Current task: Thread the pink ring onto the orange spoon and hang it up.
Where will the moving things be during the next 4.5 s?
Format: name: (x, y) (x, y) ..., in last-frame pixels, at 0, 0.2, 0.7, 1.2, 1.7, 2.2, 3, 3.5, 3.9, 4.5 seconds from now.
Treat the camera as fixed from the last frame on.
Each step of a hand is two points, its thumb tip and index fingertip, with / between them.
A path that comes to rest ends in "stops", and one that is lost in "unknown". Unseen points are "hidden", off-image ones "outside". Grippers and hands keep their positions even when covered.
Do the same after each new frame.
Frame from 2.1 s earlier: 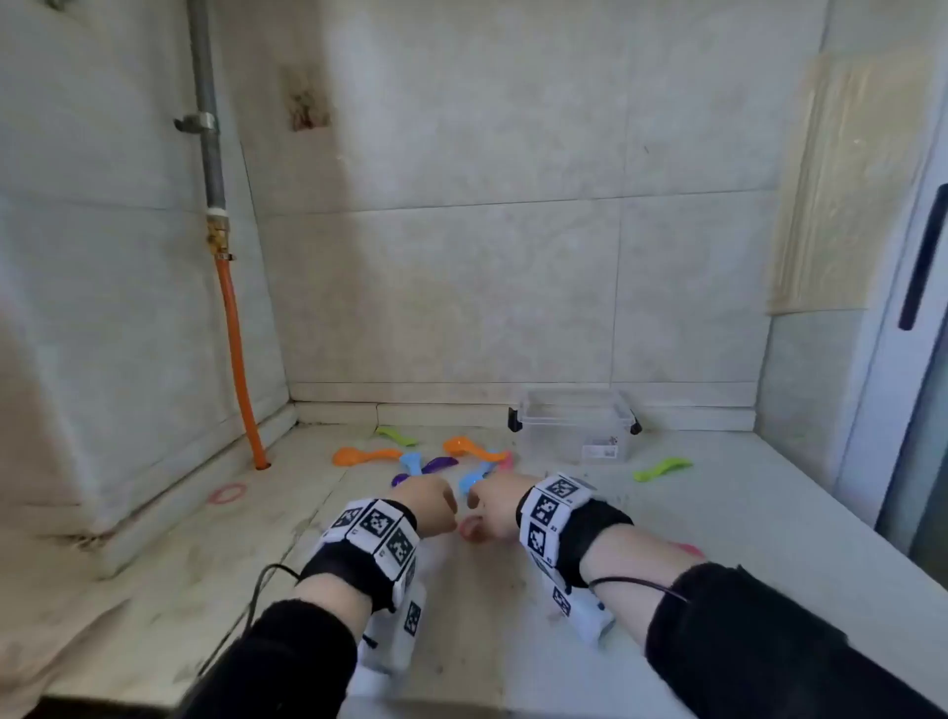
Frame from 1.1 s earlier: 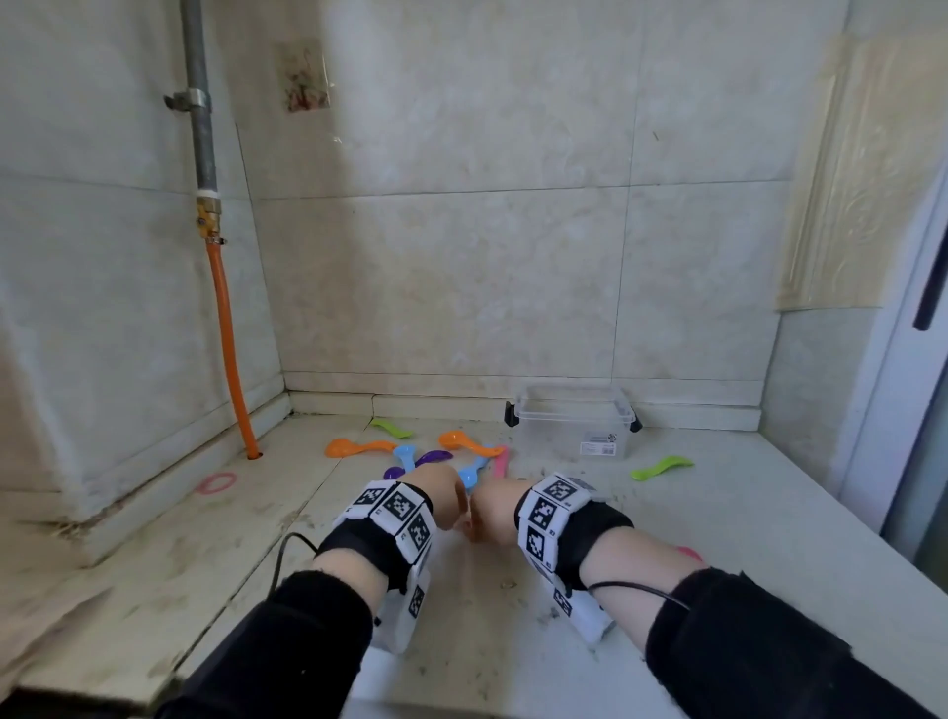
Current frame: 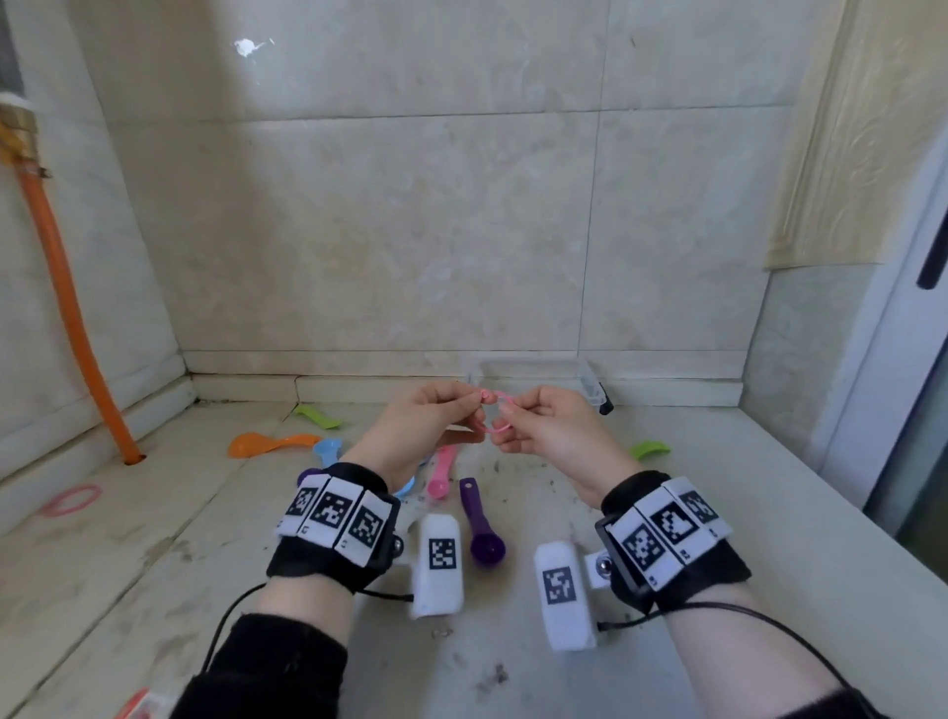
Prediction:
pink plastic ring: (496, 414) (498, 411) (513, 417) (512, 421) (507, 427) (514, 400) (525, 430) (534, 429) (508, 415) (525, 433)
orange measuring spoon: (419, 437) (419, 437) (419, 437) (399, 464) (392, 468) (446, 367) (507, 373) (544, 377) (568, 382) (594, 385)
left hand: (479, 398)/(495, 404) (477, 399)/(492, 405) (434, 442)/(428, 416) (420, 453)/(421, 454) (386, 476)/(409, 467) (476, 365)/(482, 380) (524, 417)/(540, 431) (539, 418)/(551, 428) (507, 404)/(514, 416) (523, 424)/(527, 442)
right hand: (500, 403)/(501, 412) (505, 401)/(505, 408) (519, 413)/(517, 416) (520, 416)/(516, 422) (514, 421)/(511, 424) (506, 390)/(500, 398) (519, 383)/(490, 420) (524, 394)/(543, 383) (565, 376)/(595, 363) (552, 368)/(546, 397)

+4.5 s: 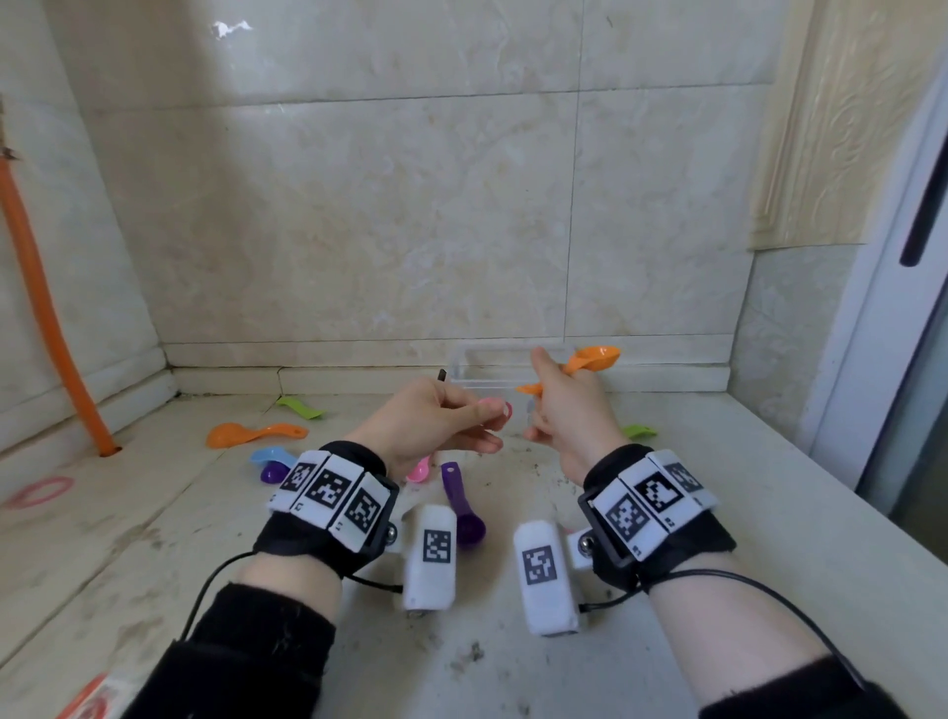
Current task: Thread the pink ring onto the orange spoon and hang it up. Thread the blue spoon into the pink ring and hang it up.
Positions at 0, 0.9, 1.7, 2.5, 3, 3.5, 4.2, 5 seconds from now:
pink plastic ring: (505, 411) (486, 401) (494, 383) (466, 332) (489, 367) (497, 361) (494, 365) (478, 372)
orange measuring spoon: (578, 366) (551, 352) (560, 343) (487, 399) (495, 427) (500, 419) (490, 433) (474, 445)
blue measuring spoon: (394, 455) (394, 455) (394, 455) (394, 455) (394, 455) (394, 455) (388, 461) (445, 361)
left hand: (503, 402)/(508, 421) (493, 424)/(499, 429) (492, 397)/(504, 401) (447, 342)/(454, 335) (470, 370)/(480, 364) (419, 435)/(422, 424) (394, 459)/(397, 427) (466, 364)/(475, 379)
right hand: (533, 347)/(528, 377) (511, 347)/(498, 353) (523, 344)/(513, 341) (481, 390)/(479, 405) (488, 354)/(480, 361) (499, 357)/(492, 365) (500, 350)/(486, 363) (482, 355)/(467, 362)

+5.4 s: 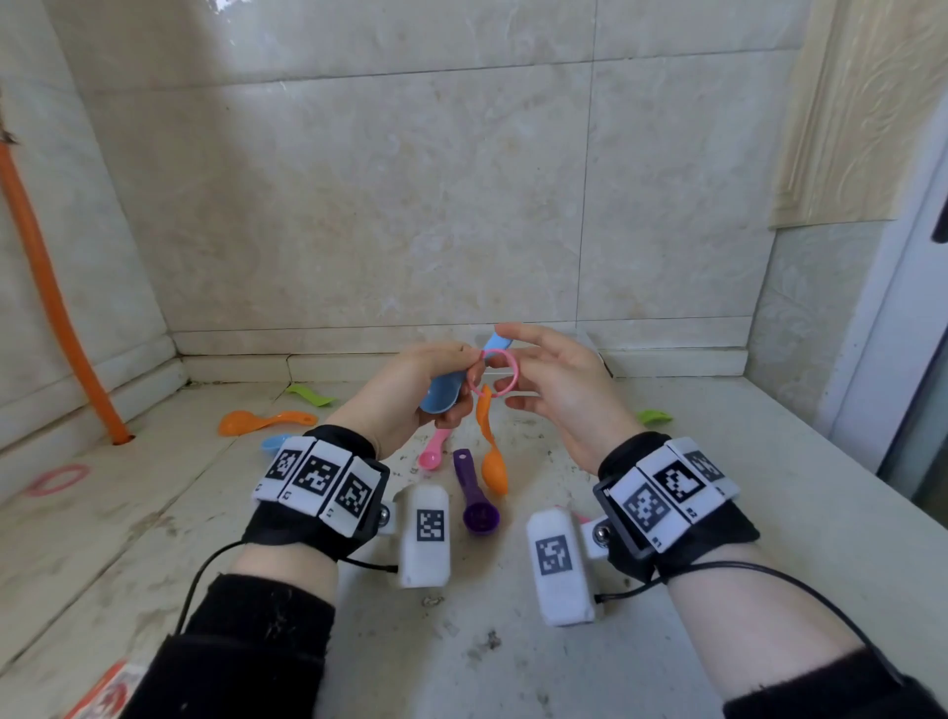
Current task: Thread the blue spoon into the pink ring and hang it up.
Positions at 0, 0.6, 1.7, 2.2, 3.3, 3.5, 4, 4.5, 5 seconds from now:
pink plastic ring: (496, 372) (478, 386) (466, 344) (476, 346) (489, 357) (481, 354) (496, 361) (468, 328) (459, 312)
orange measuring spoon: (490, 443) (493, 473) (478, 410) (479, 409) (460, 430) (462, 432) (465, 430) (488, 403) (477, 388)
blue measuring spoon: (461, 377) (466, 383) (558, 338) (587, 335) (552, 327) (549, 328) (552, 327) (544, 324) (494, 376)
left hand: (478, 358)/(472, 387) (484, 361)/(506, 378) (452, 327)/(467, 351) (461, 343)/(485, 353) (491, 373)/(496, 373) (490, 374)/(492, 375) (495, 368)/(504, 359) (445, 322)/(457, 322) (435, 311)/(447, 312)
right hand: (502, 353)/(491, 328) (472, 402)/(470, 358) (527, 348)/(545, 374) (556, 346)/(550, 350) (515, 332)/(510, 321) (515, 335)/(511, 318) (516, 334)/(512, 316) (540, 319)/(550, 315) (508, 366)/(497, 385)

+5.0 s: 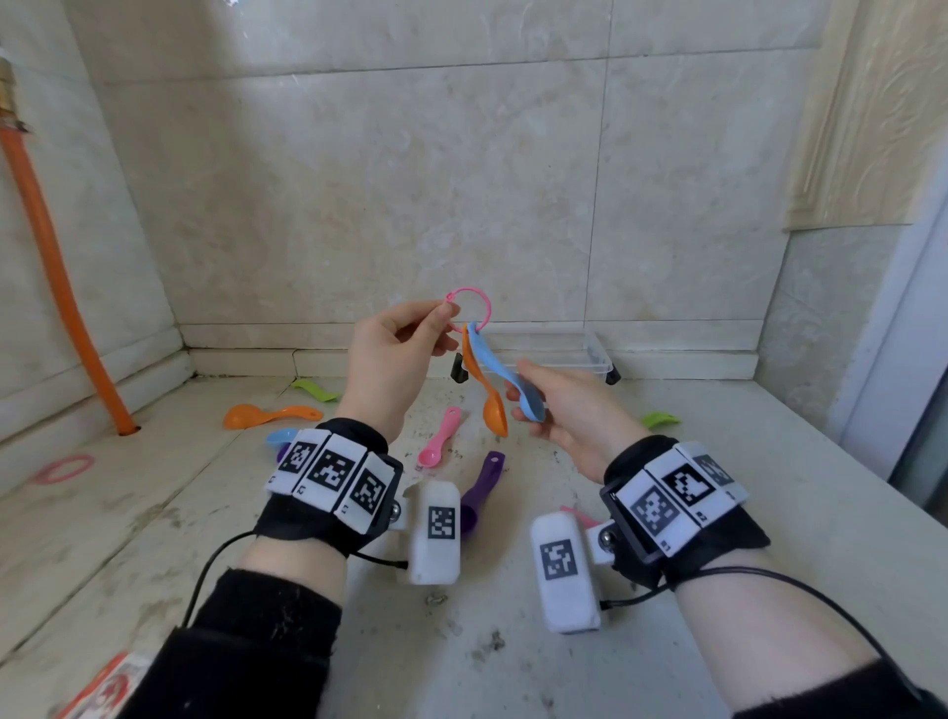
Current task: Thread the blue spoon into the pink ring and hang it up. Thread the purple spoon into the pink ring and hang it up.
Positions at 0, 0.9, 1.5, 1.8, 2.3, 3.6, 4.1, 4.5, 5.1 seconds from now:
pink plastic ring: (468, 308) (504, 326) (555, 310) (552, 318) (547, 328) (507, 364) (519, 382) (495, 346) (491, 339)
orange measuring spoon: (484, 385) (505, 408) (542, 386) (541, 393) (526, 397) (496, 456) (507, 453) (501, 413) (502, 424)
blue measuring spoon: (505, 372) (515, 402) (553, 382) (553, 390) (539, 396) (511, 453) (513, 441) (513, 412) (514, 413)
purple measuring spoon: (480, 492) (480, 492) (480, 492) (481, 491) (480, 465) (488, 327) (506, 324) (566, 320) (534, 343)
left hand: (443, 307)/(456, 309) (478, 327)/(493, 329) (505, 416)/(499, 425) (489, 490)/(471, 461) (477, 476)/(473, 451) (493, 335)/(493, 372) (512, 348)/(506, 387) (480, 320)/(487, 355) (470, 314)/(480, 341)
right hand: (516, 364)/(504, 383) (515, 329)/(511, 329) (569, 311)/(562, 319) (564, 315)/(558, 323) (552, 322)/(549, 328) (533, 341)/(507, 318) (514, 360)/(493, 320) (553, 336)/(569, 304) (523, 348)/(540, 329)

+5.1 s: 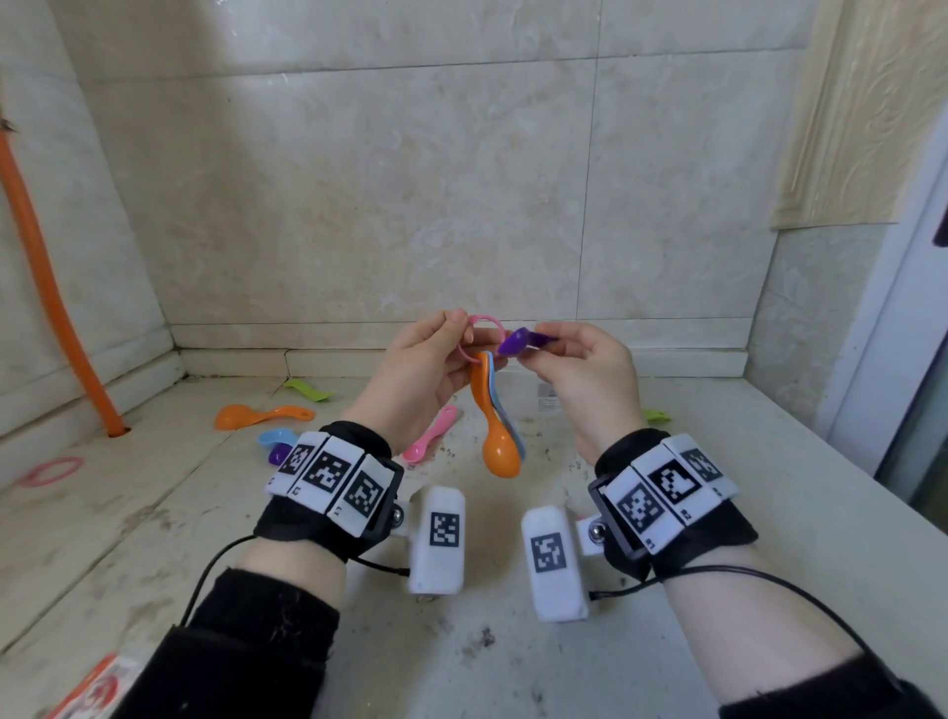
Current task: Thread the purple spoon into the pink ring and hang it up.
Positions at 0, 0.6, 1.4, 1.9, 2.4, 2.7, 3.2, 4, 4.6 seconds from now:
pink plastic ring: (481, 338) (476, 319) (494, 350) (495, 356) (497, 358) (502, 354) (500, 340) (478, 318) (490, 329)
orange measuring spoon: (493, 422) (469, 395) (473, 424) (479, 427) (477, 428) (479, 426) (502, 412) (473, 402) (482, 406)
blue measuring spoon: (505, 412) (484, 393) (494, 421) hidden hidden hidden (512, 408) (488, 397) (493, 405)
purple measuring spoon: (523, 342) (580, 340) (591, 333) (562, 324) (555, 325) (558, 324) (576, 320) (496, 384) (501, 399)
left hand: (461, 314)/(471, 340) (464, 319)/(483, 336) (500, 370)/(503, 366) (503, 375)/(510, 367) (503, 372)/(506, 372) (505, 359)/(506, 367) (479, 336)/(490, 345) (446, 309)/(467, 316) (464, 317)/(484, 329)
right hand: (514, 347)/(531, 328) (538, 335)/(541, 333) (598, 298)/(560, 310) (522, 333)/(517, 322) (518, 343)/(511, 332) (520, 342)/(512, 332) (543, 324)/(561, 307) (501, 374)/(497, 371) (503, 334)/(499, 331)

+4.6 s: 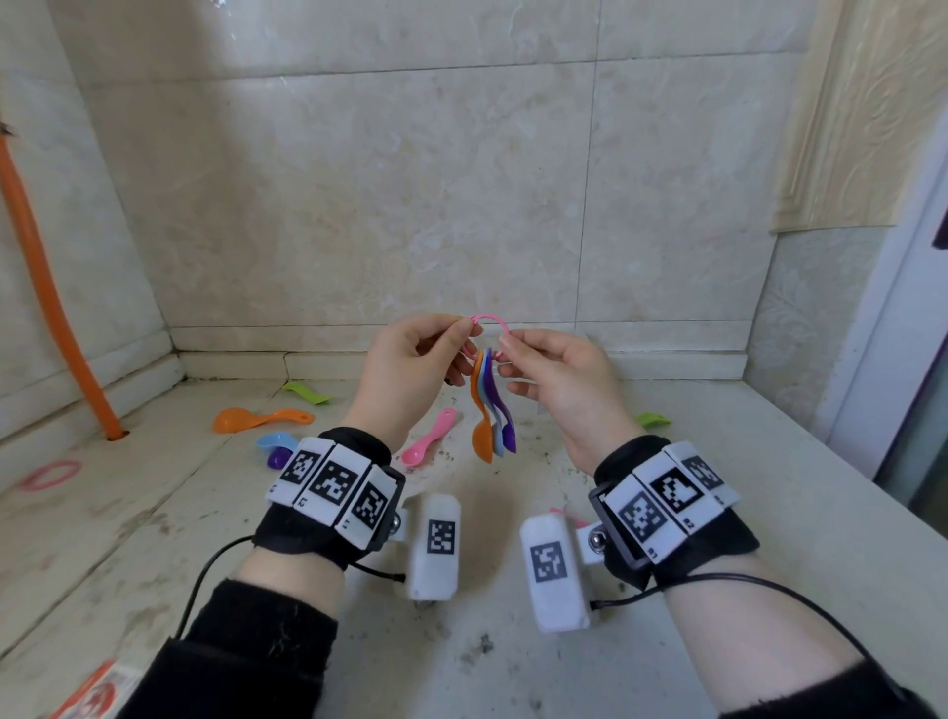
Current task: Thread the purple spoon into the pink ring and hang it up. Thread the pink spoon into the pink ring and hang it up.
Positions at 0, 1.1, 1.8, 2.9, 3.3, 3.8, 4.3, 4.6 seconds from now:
pink plastic ring: (489, 334) (498, 342) (480, 342) (488, 353) (480, 346) (463, 348) (476, 354) (488, 359)
orange measuring spoon: (480, 411) (488, 408) (465, 426) (466, 427) (473, 414) (474, 440) stops
blue measuring spoon: (492, 409) (497, 411) (477, 426) (479, 426) (485, 410) (459, 434) stops
purple measuring spoon: (499, 403) (508, 408) (486, 420) (489, 418) (492, 407) (450, 426) (445, 436) (454, 432)
pink measuring spoon: (430, 439) (426, 393) (500, 330) (515, 355) (520, 364) (560, 324) (538, 319) (543, 322)
left hand: (462, 322)/(482, 333) (428, 392)/(434, 389) (482, 339)/(487, 350) (480, 343)/(488, 354) (486, 343)/(485, 351) (495, 373)/(490, 367) (510, 380)/(503, 380) (513, 384)/(504, 388)
right hand: (502, 338)/(497, 335) (510, 341)/(508, 342) (492, 343)/(487, 345) (495, 366)/(491, 363) (516, 354)/(518, 363) (542, 325)/(530, 330) (521, 324)/(513, 327) (524, 323)/(516, 327)

